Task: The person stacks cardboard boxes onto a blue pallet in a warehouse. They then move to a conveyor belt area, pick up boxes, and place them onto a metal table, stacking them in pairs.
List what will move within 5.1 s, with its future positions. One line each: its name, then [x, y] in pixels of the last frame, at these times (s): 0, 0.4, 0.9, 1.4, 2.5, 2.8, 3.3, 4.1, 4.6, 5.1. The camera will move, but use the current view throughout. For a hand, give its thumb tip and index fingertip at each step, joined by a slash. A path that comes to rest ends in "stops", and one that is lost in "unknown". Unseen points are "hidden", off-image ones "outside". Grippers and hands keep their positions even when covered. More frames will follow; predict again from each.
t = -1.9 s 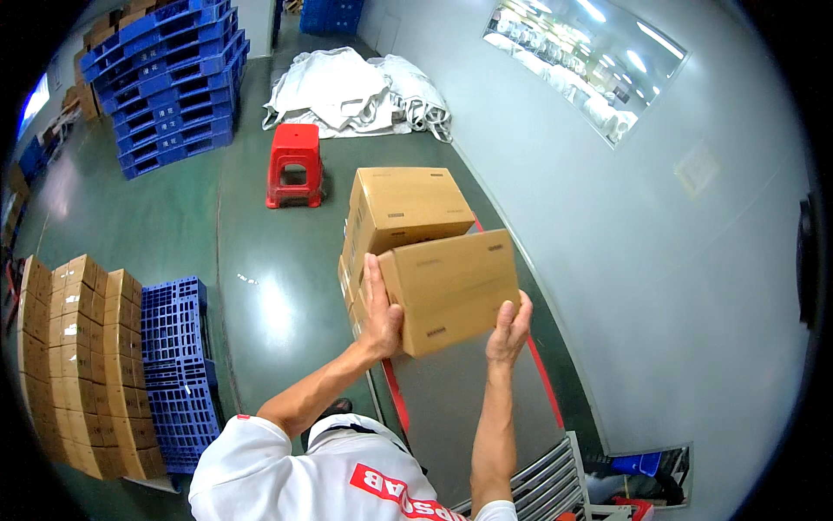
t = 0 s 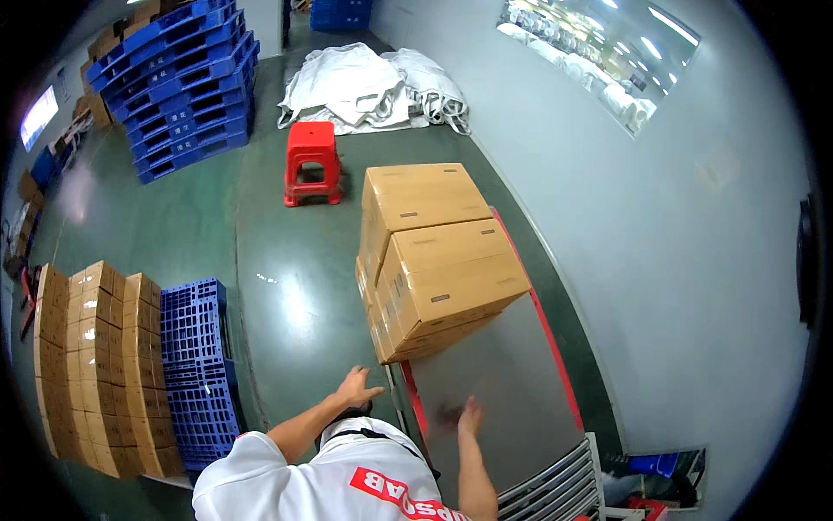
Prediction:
left hand: [381, 391]/[366, 367] [332, 404]/[321, 408] [379, 394]/[370, 395] [348, 401]/[337, 399] [366, 393]/[357, 396] [362, 394]/[355, 391] [364, 396]/[355, 396] [369, 402]/[360, 400] [368, 405]/[359, 407] [357, 410]/[348, 410]
right hand: [472, 399]/[477, 402] [439, 459]/[467, 456] [437, 447]/[469, 447] unknown

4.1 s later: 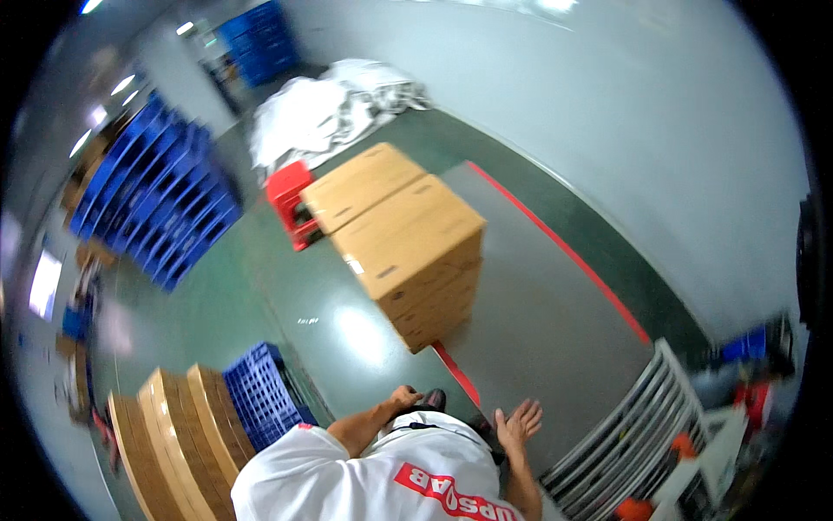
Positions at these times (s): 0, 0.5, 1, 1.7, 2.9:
left hand: [423, 395]/[416, 396] [422, 398]/[416, 403] [414, 406]/[407, 409] [398, 413]/[392, 417] [321, 313]/[324, 317]

